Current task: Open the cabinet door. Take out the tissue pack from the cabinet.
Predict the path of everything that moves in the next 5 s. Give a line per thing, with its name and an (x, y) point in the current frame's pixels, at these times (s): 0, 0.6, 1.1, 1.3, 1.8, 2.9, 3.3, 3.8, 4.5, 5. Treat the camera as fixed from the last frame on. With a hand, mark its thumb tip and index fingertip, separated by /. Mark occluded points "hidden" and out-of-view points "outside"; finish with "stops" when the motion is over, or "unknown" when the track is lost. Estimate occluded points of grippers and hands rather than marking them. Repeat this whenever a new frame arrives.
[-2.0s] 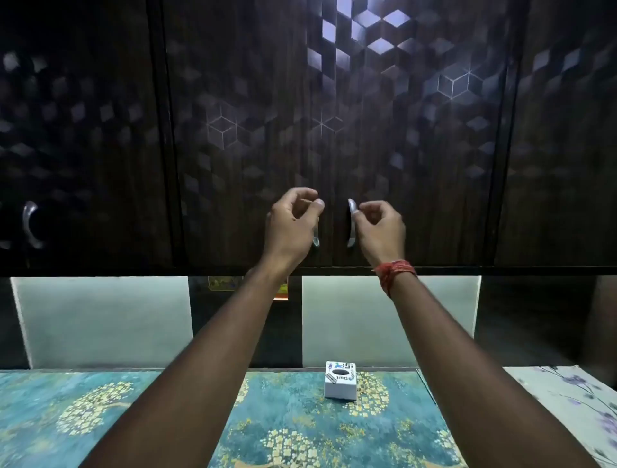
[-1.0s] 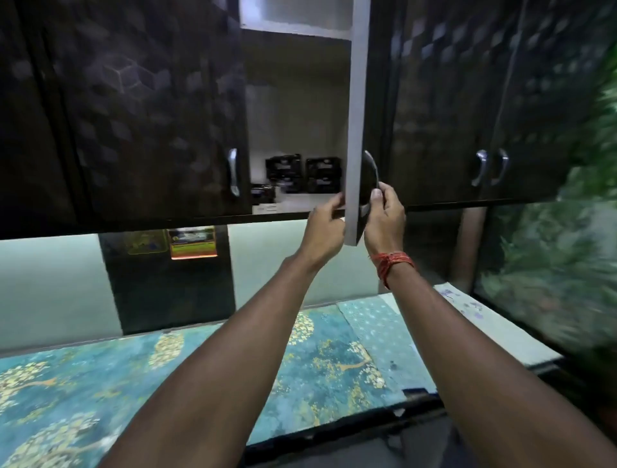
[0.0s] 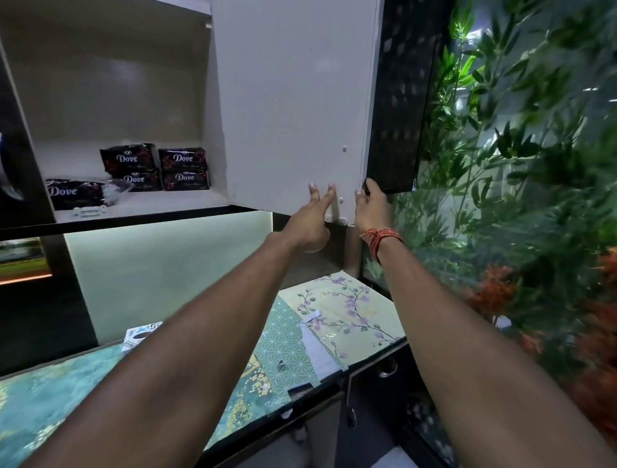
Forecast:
dark cabinet door with white inside: (14, 154) (14, 154) outside outside outside hidden outside stops
left hand: (316, 232)/(331, 184) (228, 202)/(236, 172) (4, 178)/outside (7, 177)/(5, 166) outside unknown
right hand: (358, 190)/(361, 181) (285, 179)/(287, 164) (55, 183)/(48, 171) (34, 181)/(39, 174) outside unknown

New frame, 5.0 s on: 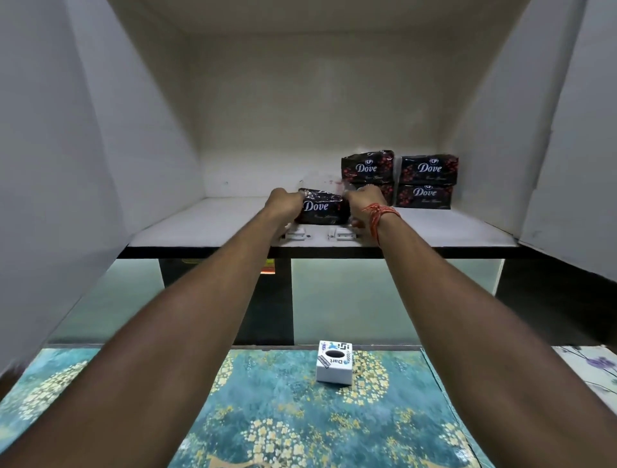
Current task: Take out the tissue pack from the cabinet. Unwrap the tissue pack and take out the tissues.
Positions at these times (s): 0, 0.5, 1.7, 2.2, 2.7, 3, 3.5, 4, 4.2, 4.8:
black and clear Dove tissue pack wrapper: (321, 206) (335, 217) (300, 381) (305, 381) (286, 386) (277, 358) stops
stack of white tissues: hidden (341, 194) (307, 380) (312, 387) (332, 368) (320, 370) (316, 405) (312, 416) stops
white tissue box with stickers: (335, 362) (335, 362) (335, 362) (335, 362) (335, 362) (335, 362) (335, 362) (335, 359) (336, 360) (321, 363)
left hand: (304, 194)/(298, 205) (300, 248)/(275, 215) (290, 410)/(296, 396) (289, 418)/(292, 406) (265, 407)/(246, 405) (293, 347)/(310, 361) (307, 401)/(301, 397) (310, 384)/(293, 371) (309, 374)/(297, 367) (315, 360)/(308, 354)
right hand: (341, 190)/(343, 200) (351, 249)/(377, 216) (314, 378)/(323, 357) (313, 394)/(320, 379) (334, 374)/(348, 360) (323, 376)/(327, 366) (320, 408)/(335, 396) (329, 374)/(332, 353) (338, 376)/(334, 357) (324, 346)/(322, 349)

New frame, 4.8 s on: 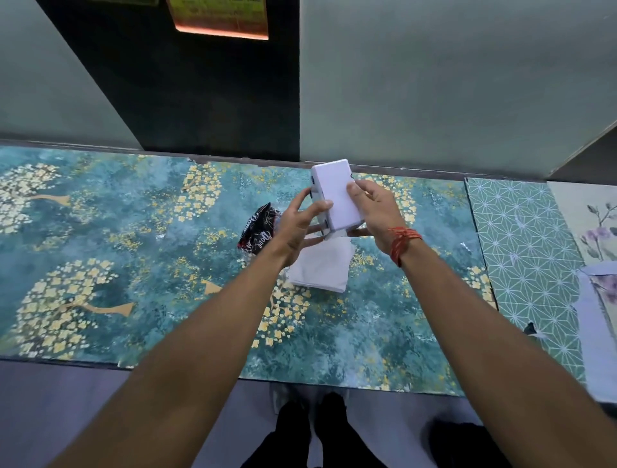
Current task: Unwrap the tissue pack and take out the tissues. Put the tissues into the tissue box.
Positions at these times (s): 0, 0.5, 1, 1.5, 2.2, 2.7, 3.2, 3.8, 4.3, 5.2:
stack of white tissues: (322, 263) (322, 263) (322, 263) (322, 263) (321, 261) (326, 260) (294, 229) (306, 238) (332, 267) (340, 254)
white tissue box with stickers: (336, 196) (334, 210) (332, 203) (346, 193) (366, 224) (382, 223) (391, 238) (355, 263) (400, 252) (408, 255)
white square box base with four feet: hidden hidden hidden (272, 199) (257, 242) stops
left hand: (334, 204)/(322, 189) (320, 204)/(324, 208) (320, 198)/(321, 202) (270, 194)/(273, 198) (313, 253)/(290, 248) (321, 262)/(302, 260) (289, 235)/(294, 235) (300, 238)/(308, 232) (328, 266)/(321, 257) (330, 261)/(324, 251)
right hand: (349, 183)/(344, 185) (343, 196)/(342, 193) (336, 195)/(335, 189) (369, 191)/(362, 196) (397, 231)/(382, 225) (410, 231)/(395, 225) (415, 247)/(399, 242) (375, 254)/(359, 265) (414, 249)/(411, 262) (416, 256)/(413, 267)

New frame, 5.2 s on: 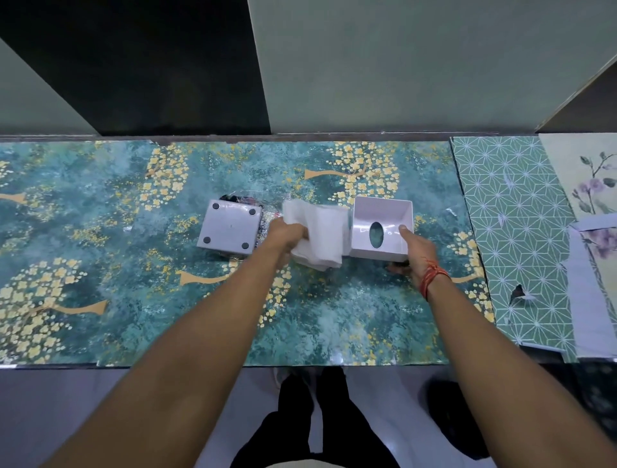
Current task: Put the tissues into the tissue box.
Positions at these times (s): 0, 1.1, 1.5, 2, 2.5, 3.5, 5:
stack of white tissues: (315, 233) (274, 247) (275, 232) (277, 234) (305, 241) (303, 241) (265, 250)
white tissue box with stickers: (382, 229) (308, 269) stops
single white tissue sheet: (344, 230) (340, 210) (343, 187) (303, 213) hidden hidden hidden
left hand: (307, 240)/(301, 229) (287, 236)/(295, 232) (284, 215)/(292, 215) (292, 211)/(303, 215) (300, 228)/(300, 229) (296, 234)/(282, 220) (212, 214)/(208, 205)
right hand: (397, 227)/(395, 239) (329, 221)/(328, 218) (342, 190)/(341, 180) (306, 217)/(309, 216) (337, 225)/(346, 224) (337, 239)/(348, 220) (266, 226)/(263, 222)

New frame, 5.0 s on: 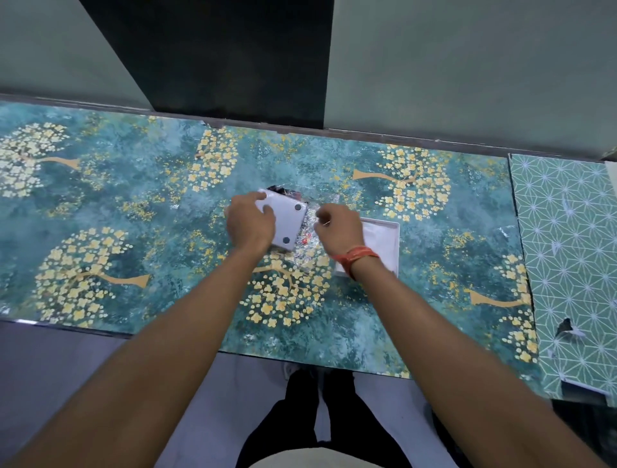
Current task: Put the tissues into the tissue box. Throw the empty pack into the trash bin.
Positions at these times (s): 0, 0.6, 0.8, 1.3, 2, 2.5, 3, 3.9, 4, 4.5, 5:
black and clear Dove tissue pack wrapper: (287, 193) (287, 193) (287, 193) (287, 193) (287, 193) (287, 193) (287, 193) (287, 193) (287, 193) (315, 259) (359, 298)
white tissue box with stickers: (374, 249) (374, 249) (374, 249) (374, 249) (374, 249) (373, 272) (375, 212) (366, 167) stops
white square box base with four feet: (281, 218) (298, 205) (356, 224) (372, 244) (373, 247) (372, 248) (374, 235) hidden hidden hidden hidden
left hand: (265, 205)/(261, 196) (267, 212)/(267, 200) (328, 234)/(330, 227) (344, 252)/(346, 251) (346, 253)/(346, 247) (351, 241)/(344, 242) (335, 197)/(347, 221) (345, 167)/(349, 162) (340, 162)/(333, 153) (280, 250)/(281, 245) (305, 284)/(312, 289)
right hand: (319, 224)/(315, 219) (323, 221)/(332, 206) (380, 229)/(384, 224) (396, 249)/(400, 245) (398, 251)/(402, 248) (390, 242)/(393, 248) (401, 236)/(402, 214) (378, 172)/(392, 157) (385, 168)/(408, 161) (342, 257)/(348, 255) (404, 294)/(408, 295)

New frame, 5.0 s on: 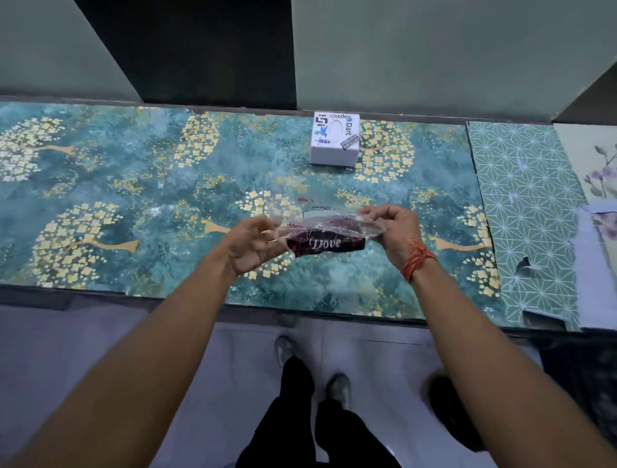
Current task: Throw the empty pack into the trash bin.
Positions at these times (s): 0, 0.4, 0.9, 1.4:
black and clear Dove tissue pack wrapper: (324, 232) (388, 356) outside outside
left hand: (277, 226)/(283, 229) (364, 316)/(367, 310) (395, 398)/(405, 397) (493, 428)/(496, 423)
right hand: (367, 231)/(366, 223) (397, 271)/(392, 273) (442, 423)/(446, 409) outside

